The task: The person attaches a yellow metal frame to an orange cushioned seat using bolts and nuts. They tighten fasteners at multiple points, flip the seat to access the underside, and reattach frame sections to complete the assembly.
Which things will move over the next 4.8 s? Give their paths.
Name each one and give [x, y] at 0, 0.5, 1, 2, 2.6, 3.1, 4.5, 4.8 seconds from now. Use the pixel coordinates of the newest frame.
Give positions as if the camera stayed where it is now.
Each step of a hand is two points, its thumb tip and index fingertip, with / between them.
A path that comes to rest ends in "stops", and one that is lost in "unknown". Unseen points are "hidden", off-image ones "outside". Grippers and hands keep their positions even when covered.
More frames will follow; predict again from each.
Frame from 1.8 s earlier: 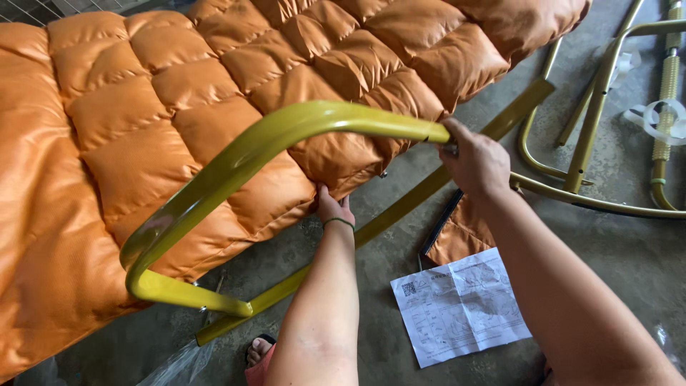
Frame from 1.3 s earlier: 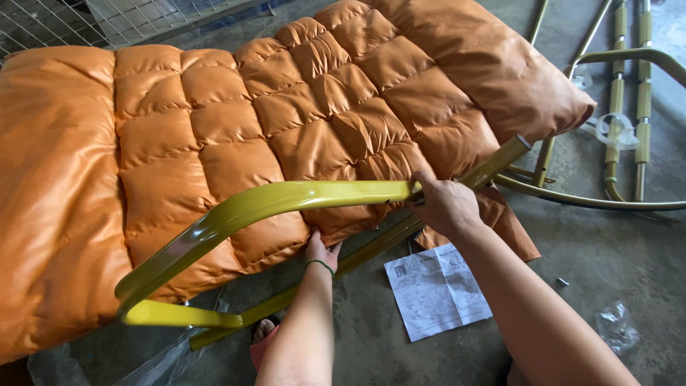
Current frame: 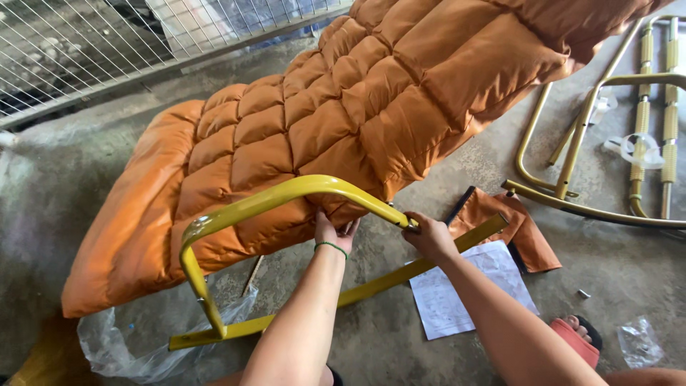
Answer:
left hand: [320, 207]/[333, 205] [319, 209]/[341, 196] [325, 200]/[345, 183] [330, 200]/[348, 184] [327, 201]/[344, 190] [332, 199]/[345, 196] [332, 201]/[343, 196] [331, 195]/[337, 202]
right hand: [403, 234]/[407, 214] [415, 228]/[417, 216] [411, 237]/[414, 227] [390, 233]/[401, 232] [400, 238]/[405, 212] [397, 241]/[400, 229] [404, 242]/[405, 235] [404, 237]/[403, 229]

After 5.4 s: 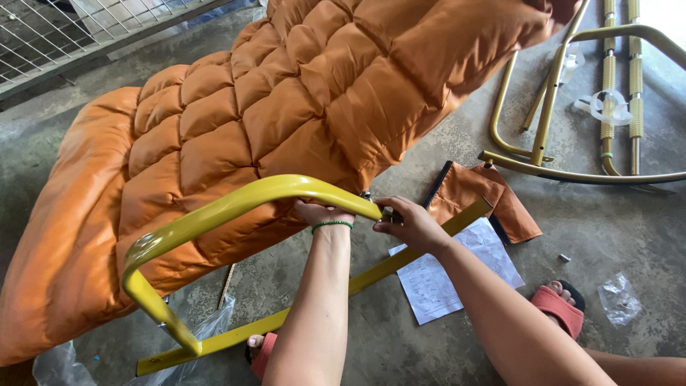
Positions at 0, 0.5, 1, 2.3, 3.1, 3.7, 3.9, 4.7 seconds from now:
left hand: [301, 194]/[312, 187] [297, 187]/[317, 175] [296, 190]/[317, 193] [335, 183]/[347, 185] [328, 179]/[356, 176] [333, 179]/[353, 179] stops
right hand: [373, 232]/[374, 205] [373, 232]/[374, 206] [370, 230]/[369, 202] [373, 221]/[398, 205] [403, 223]/[394, 215] [390, 223]/[386, 217] stops

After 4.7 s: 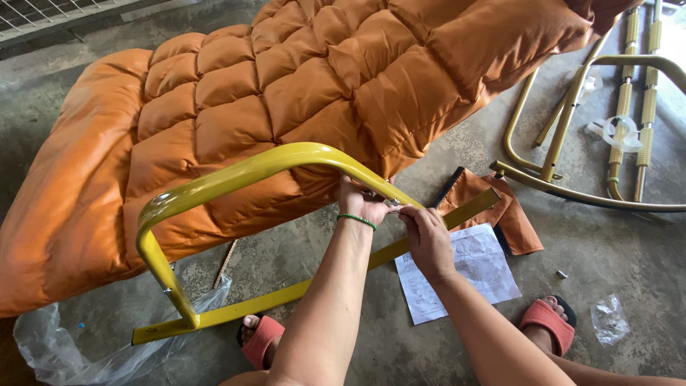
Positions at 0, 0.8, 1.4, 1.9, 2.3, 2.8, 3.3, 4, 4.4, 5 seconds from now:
small silver hex key: [399, 209] [394, 211] [400, 210] [405, 209] [401, 209] [401, 209] [402, 210] [410, 210] [416, 210] [407, 209]
right hand: [404, 218]/[405, 210] [404, 207]/[401, 207] [390, 215]/[400, 207] [414, 205]/[410, 210] [400, 216]/[405, 222] [396, 206]/[413, 207] [394, 220]/[400, 221] [410, 221]/[397, 198] [414, 224]/[415, 218] [405, 216]/[407, 215]

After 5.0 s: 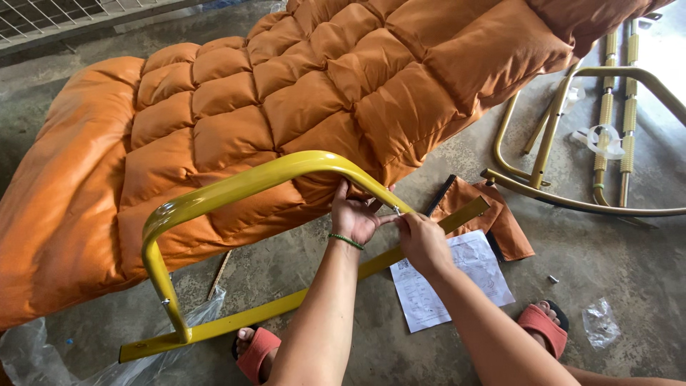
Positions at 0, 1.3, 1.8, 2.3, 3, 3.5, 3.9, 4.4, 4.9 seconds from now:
orange cushioned seat: [266, 107] [266, 108] [269, 107] [267, 105] [264, 107] [263, 105] [252, 102] [257, 98] [271, 104]
yellow metal armrest frame with rocker: [251, 180] [253, 181] [254, 181] [252, 181] [253, 178] [249, 184] [250, 188] [251, 186] [263, 171]
small silver hex key: [400, 214] hidden hidden [401, 215] hidden hidden hidden hidden [398, 260]
left hand: [343, 180]/[371, 177] [344, 179]/[370, 175] [344, 181]/[365, 181] [344, 180]/[371, 174] [343, 179]/[370, 177] [341, 189]/[367, 187] [342, 196]/[363, 196] [339, 190]/[364, 188] [347, 185]/[372, 185]
right hand: [398, 221]/[400, 221] [381, 226]/[381, 209] [403, 202]/[411, 197] [378, 240]/[376, 231] [419, 223]/[415, 221] [365, 265]/[364, 257] [340, 243]/[340, 238] [353, 250]/[353, 247] [403, 264]/[404, 264]

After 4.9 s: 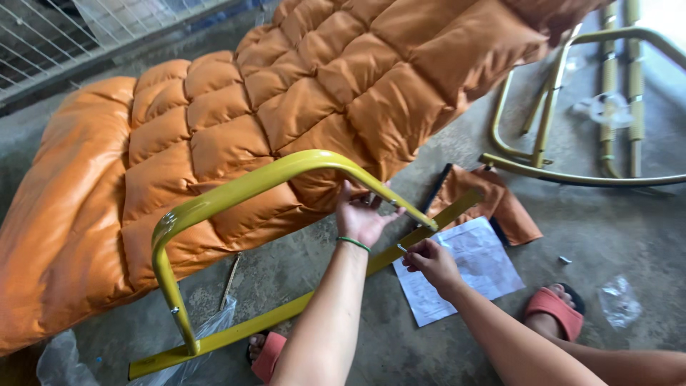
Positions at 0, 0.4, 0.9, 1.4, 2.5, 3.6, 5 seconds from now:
small silver hex key: [403, 249] [421, 235] [406, 253] [398, 265] [413, 234] [399, 208] [401, 206]
left hand: [343, 183]/[368, 179] [356, 194]/[371, 192] [393, 245]/[396, 240] [388, 257]/[389, 251] [386, 227]/[386, 221] [391, 212]/[391, 210] [395, 213]/[399, 213]
right hand: [409, 252]/[410, 252] [431, 242]/[419, 233] [418, 261]/[403, 248] [407, 276]/[400, 269] [416, 236]/[417, 235] [400, 209]/[403, 210] [405, 202]/[406, 207]

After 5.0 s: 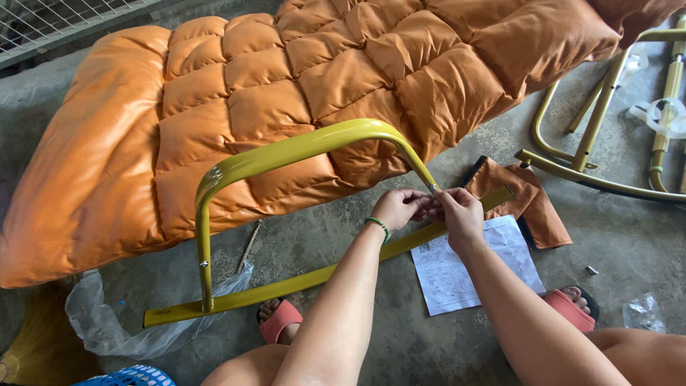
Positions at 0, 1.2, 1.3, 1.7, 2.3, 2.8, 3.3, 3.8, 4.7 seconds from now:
left hand: [425, 199]/[429, 201] [423, 200]/[424, 202] [424, 198]/[427, 201] [429, 201]/[434, 201] [427, 198]/[431, 201] [429, 204]/[430, 203] [428, 199]/[427, 190] [430, 186]/[408, 163] [425, 196]/[416, 165]
right hand: [438, 190]/[439, 196] [435, 190]/[435, 198] [435, 189]/[435, 198] [436, 192]/[440, 200] [434, 192]/[438, 200] [434, 189]/[438, 196] [437, 189]/[438, 192] [432, 190]/[442, 196] [430, 201]/[440, 195]

